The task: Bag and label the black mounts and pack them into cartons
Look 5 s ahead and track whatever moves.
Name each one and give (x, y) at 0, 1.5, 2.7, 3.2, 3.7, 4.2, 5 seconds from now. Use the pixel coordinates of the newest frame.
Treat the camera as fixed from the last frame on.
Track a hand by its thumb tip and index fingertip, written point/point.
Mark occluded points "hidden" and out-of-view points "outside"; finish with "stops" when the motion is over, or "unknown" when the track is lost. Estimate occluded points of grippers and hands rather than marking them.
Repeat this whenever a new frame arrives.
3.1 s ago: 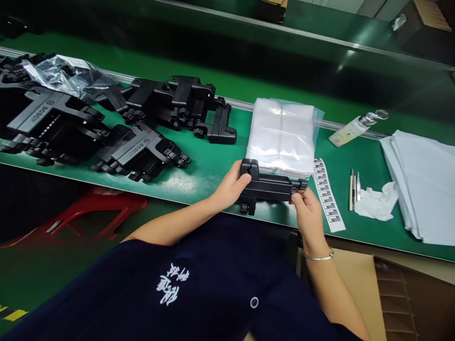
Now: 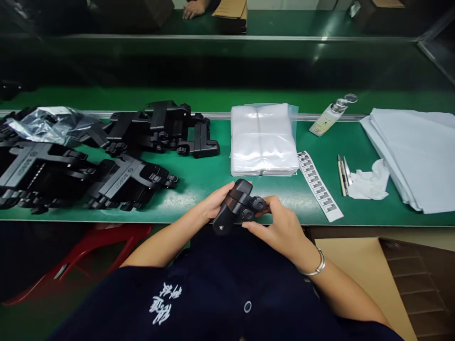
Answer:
black plastic mount: (238, 206) (246, 197) (241, 198) (237, 198) (237, 198) (239, 198) (237, 192)
small barcode label: hidden (319, 218) (247, 201) (246, 201) (245, 201) (244, 200) (238, 200)
left hand: (239, 180)/(251, 185) (326, 223)/(323, 217) (235, 197)/(241, 184) (233, 197)/(241, 184) (233, 198)/(241, 185) (237, 211)/(243, 207) (221, 187)/(226, 176)
right hand: (245, 226)/(255, 208) (329, 227)/(327, 222) (252, 195)/(254, 201) (250, 195)/(253, 201) (250, 195)/(253, 202) (258, 204)/(252, 186) (260, 207)/(248, 200)

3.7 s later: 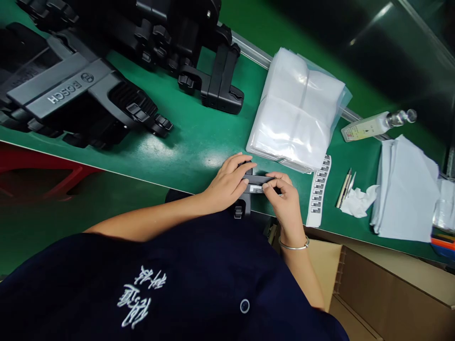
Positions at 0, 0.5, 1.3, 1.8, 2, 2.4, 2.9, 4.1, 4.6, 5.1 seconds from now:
black plastic mount: (252, 185) (254, 187) (265, 185) (290, 194) (331, 207) (339, 217) (336, 225) (319, 230) (316, 248) (313, 261)
small barcode label: (256, 189) (257, 189) (256, 190) (292, 196) (299, 200) (312, 207) (329, 217) hidden hidden hidden
clear plastic bag: (299, 110) (299, 110) (299, 110) (299, 110) (299, 110) (295, 117) (276, 124) (249, 141) (252, 160) (257, 162)
left hand: (244, 181)/(256, 169) (248, 201)/(252, 195) (245, 171)/(245, 152) (285, 157)/(275, 166) (293, 144)/(285, 144) (284, 135)/(279, 139) (259, 163)/(257, 164) (253, 192)/(265, 179) (242, 181)/(254, 180) (248, 180)/(256, 178)
right hand: (264, 184)/(265, 193) (269, 197)/(269, 175) (274, 205)/(272, 198) (293, 212)/(299, 189) (328, 217)/(339, 191) (336, 227)/(345, 202) (324, 237)/(342, 211) (324, 241)/(315, 210) unknown

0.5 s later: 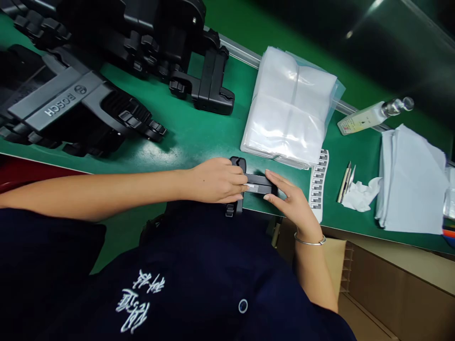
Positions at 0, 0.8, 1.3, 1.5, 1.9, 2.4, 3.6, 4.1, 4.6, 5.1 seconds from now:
black plastic mount: (249, 185) (257, 182) (281, 189) (324, 200) (334, 210) (330, 218) (311, 223) (312, 242) (312, 257) (271, 203)
small barcode label: (252, 188) (250, 188) (286, 192) (293, 195) (306, 202) (324, 211) hidden hidden hidden hidden
clear plastic bag: (291, 107) (291, 107) (291, 107) (291, 107) (289, 114) (267, 121) (243, 140) (247, 159) (252, 161) (257, 158)
left hand: (243, 200)/(248, 193) (236, 170)/(238, 151) (274, 153)/(268, 163) (285, 140)/(278, 141) (277, 132)/(273, 136) (252, 161)/(251, 162) (251, 191)/(262, 177) (239, 181)/(251, 179) (243, 179)/(252, 177) (255, 197)/(270, 186)
right hand: (265, 195)/(264, 173) (270, 202)/(266, 194) (288, 207)/(292, 185) (323, 211)/(334, 184) (332, 221)/(341, 195) (320, 231)/(338, 204) (319, 235)/(310, 204) unknown

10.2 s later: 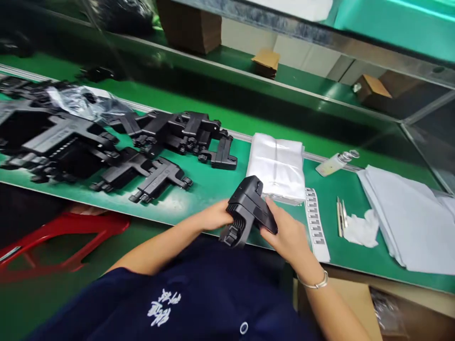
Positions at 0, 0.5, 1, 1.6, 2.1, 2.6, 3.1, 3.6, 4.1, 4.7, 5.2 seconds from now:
black plastic mount: (249, 208) (252, 213) (260, 212) (261, 220) (241, 218) (242, 211) (254, 208) (257, 208) (254, 207) (240, 188) (269, 212)
right hand: (261, 221)/(262, 195) (287, 214)/(277, 218) (279, 231)/(282, 210) (274, 230)/(280, 212) (276, 237)/(275, 235) (287, 217)/(279, 225) (277, 216)/(275, 210) (278, 211)/(275, 213) (276, 211)/(273, 209) (251, 234)/(244, 223) (285, 207)/(274, 203)

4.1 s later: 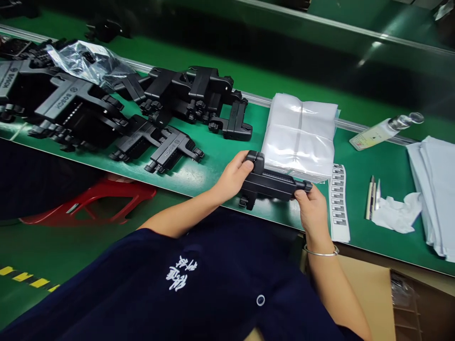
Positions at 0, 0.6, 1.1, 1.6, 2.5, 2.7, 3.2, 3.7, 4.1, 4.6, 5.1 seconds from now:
black plastic mount: (270, 183) (255, 162) (287, 190) (285, 201) (273, 189) (259, 189) (257, 187) (253, 179) stops
small barcode label: hidden hidden hidden hidden hidden hidden hidden (341, 228) (330, 224) (331, 228) (366, 230)
left hand: (252, 162)/(257, 158) (228, 138)/(247, 145) (278, 192)/(285, 156) (282, 177)/(290, 168) (249, 168)/(260, 183) (255, 162)/(267, 172) (257, 162)/(261, 161) (262, 176)/(261, 163) (333, 229)/(328, 217) (329, 228)/(327, 225) (314, 237)/(326, 212)
right hand: (296, 189)/(292, 186) (265, 211)/(259, 199) (307, 185)/(294, 180) (298, 192)/(278, 184) (299, 192)/(298, 190) (272, 204)/(285, 191) (300, 211)/(306, 194) (343, 239)/(345, 241) (333, 243)/(330, 239) (339, 235)/(335, 229) (354, 246)/(357, 237)

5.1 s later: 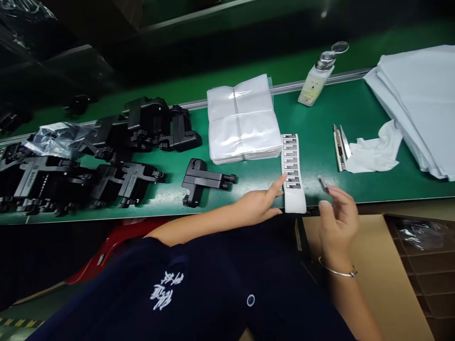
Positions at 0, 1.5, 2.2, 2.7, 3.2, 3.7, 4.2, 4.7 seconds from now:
black plastic mount: (203, 180) (221, 188) (222, 187) (221, 188) (221, 188) (223, 187) (225, 188) (227, 190)
small barcode label: (323, 184) (228, 190) (228, 190) (227, 190) (227, 191) (225, 189) (224, 191) (229, 193)
left hand: (278, 210)/(284, 181) (218, 188)/(224, 175) (218, 188)/(224, 175) (218, 188)/(224, 175) (218, 195)/(226, 186) (215, 206)/(227, 195) (217, 205)/(226, 198) (219, 155)/(224, 152)
right hand: (316, 204)/(318, 194) (231, 183)/(236, 189) (231, 183)/(235, 188) (230, 183)/(235, 189) (231, 183)/(235, 190) (242, 190)/(238, 172) (243, 191)/(237, 174) (240, 201)/(239, 185)

